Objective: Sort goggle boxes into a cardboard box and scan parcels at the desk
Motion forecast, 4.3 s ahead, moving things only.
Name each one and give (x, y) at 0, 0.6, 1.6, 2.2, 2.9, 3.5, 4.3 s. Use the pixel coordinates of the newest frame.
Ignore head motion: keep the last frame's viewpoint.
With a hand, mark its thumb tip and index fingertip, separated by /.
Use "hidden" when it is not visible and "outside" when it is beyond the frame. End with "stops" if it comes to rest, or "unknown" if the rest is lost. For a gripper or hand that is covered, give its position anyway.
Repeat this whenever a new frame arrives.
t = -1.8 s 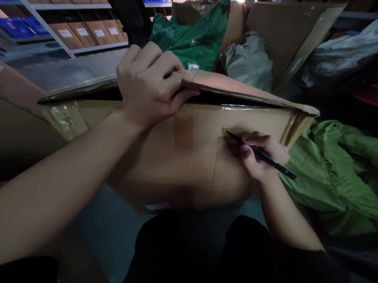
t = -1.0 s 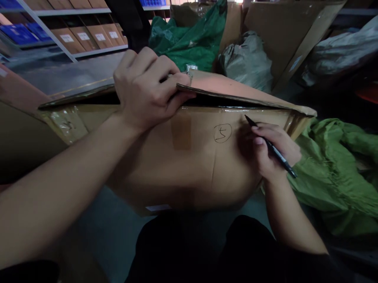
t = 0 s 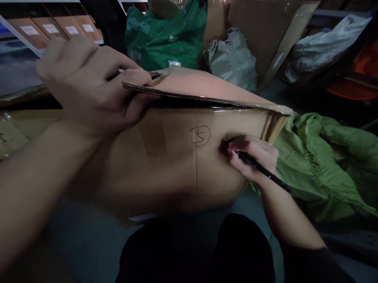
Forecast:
large cardboard box marked 5: (154, 145) (153, 146) (152, 146) (152, 146) (155, 159) (167, 151) (167, 151)
black pen: (259, 167) (269, 163) (274, 165) (282, 186) outside hidden hidden
left hand: (154, 99)/(150, 78) (155, 100)/(148, 80) (152, 101)/(151, 77) (153, 102)/(151, 77) (159, 221)/(168, 223) unknown
right hand: (231, 151)/(233, 152) (238, 146)/(242, 148) (245, 146)/(248, 146) (246, 160)/(249, 162) outside unknown

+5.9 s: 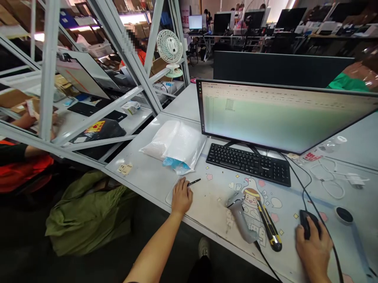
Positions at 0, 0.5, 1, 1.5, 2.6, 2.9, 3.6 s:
right hand: (299, 225)/(307, 214) (299, 225)/(308, 216) (299, 224)/(308, 215) (299, 224)/(308, 216) (300, 225)/(309, 216) (300, 225)/(313, 217) (300, 225)/(315, 217)

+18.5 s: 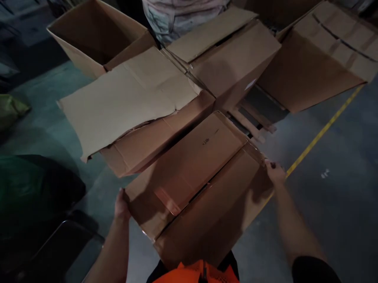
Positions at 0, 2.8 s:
large cardboard box marked 5: (198, 193) (200, 181)
left hand: (126, 187)/(135, 185) (130, 174)/(130, 176)
right hand: (266, 159)/(270, 165) (245, 138)/(246, 135)

